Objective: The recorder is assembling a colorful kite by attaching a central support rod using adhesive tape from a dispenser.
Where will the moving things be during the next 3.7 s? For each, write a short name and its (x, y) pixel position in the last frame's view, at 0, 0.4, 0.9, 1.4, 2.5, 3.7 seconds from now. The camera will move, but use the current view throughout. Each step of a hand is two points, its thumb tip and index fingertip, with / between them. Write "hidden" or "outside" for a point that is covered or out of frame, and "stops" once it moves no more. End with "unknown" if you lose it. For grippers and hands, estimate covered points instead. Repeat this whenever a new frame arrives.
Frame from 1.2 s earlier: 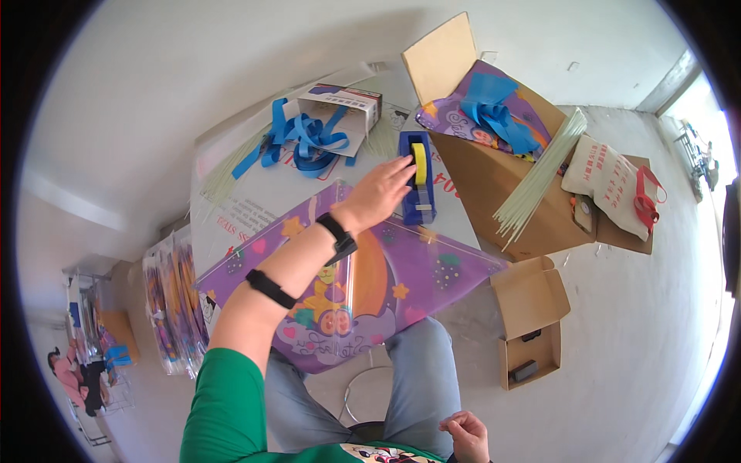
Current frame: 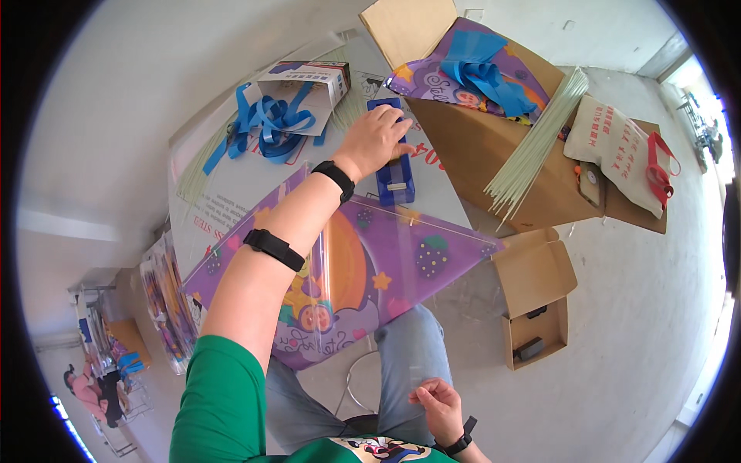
thin pale kite rod: hidden hidden hidden hidden (374, 308) (406, 321)
strip of clear adhesive tape: (418, 338) (417, 335) (412, 337) (414, 337) (410, 302) (408, 324)
left hand: (412, 152)/(411, 124) (415, 169)/(417, 122) (357, 129)/(344, 135) (356, 132)/(350, 137) (377, 381)/(377, 383) (403, 343)/(413, 341)
right hand: (422, 390)/(422, 392) (423, 385)/(422, 388) (418, 388)/(417, 389) (417, 389)/(417, 391) (421, 365)/(417, 367) (419, 373)/(414, 374)

